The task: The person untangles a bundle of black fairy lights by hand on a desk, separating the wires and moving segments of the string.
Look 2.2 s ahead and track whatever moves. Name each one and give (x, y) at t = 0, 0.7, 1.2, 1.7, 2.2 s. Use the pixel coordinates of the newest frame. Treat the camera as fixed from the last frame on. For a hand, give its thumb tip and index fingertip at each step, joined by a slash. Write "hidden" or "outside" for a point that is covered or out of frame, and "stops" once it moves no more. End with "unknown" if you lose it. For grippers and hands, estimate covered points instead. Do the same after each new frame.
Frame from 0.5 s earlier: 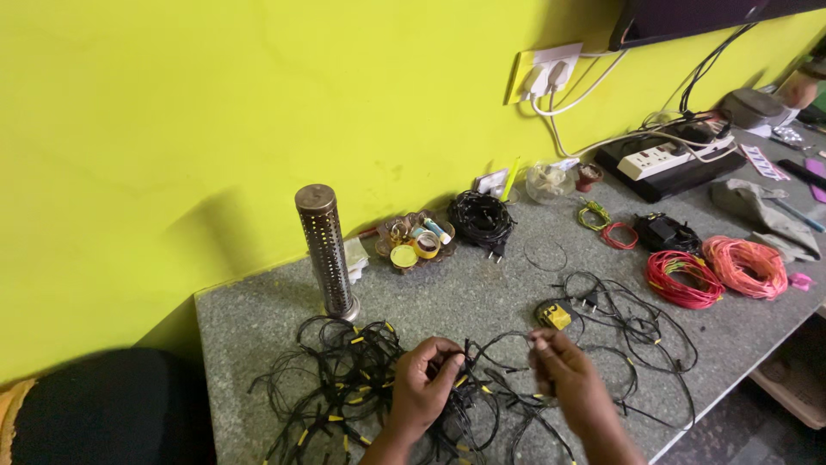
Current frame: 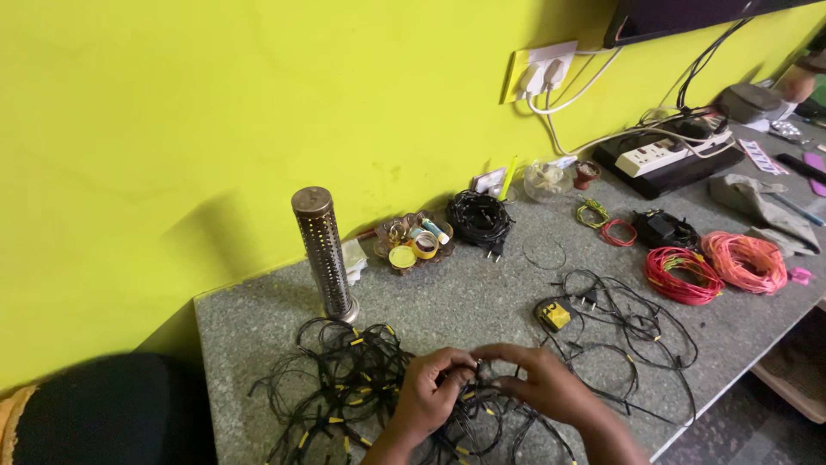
left hand: (465, 371)/(469, 367) (471, 384)/(481, 383) (454, 365)/(455, 362) (456, 366)/(463, 365) (468, 367)/(467, 365)
right hand: (496, 381)/(481, 351) (498, 369)/(496, 358) (608, 313)/(617, 306) (606, 331)/(611, 317) (487, 367)/(483, 359)

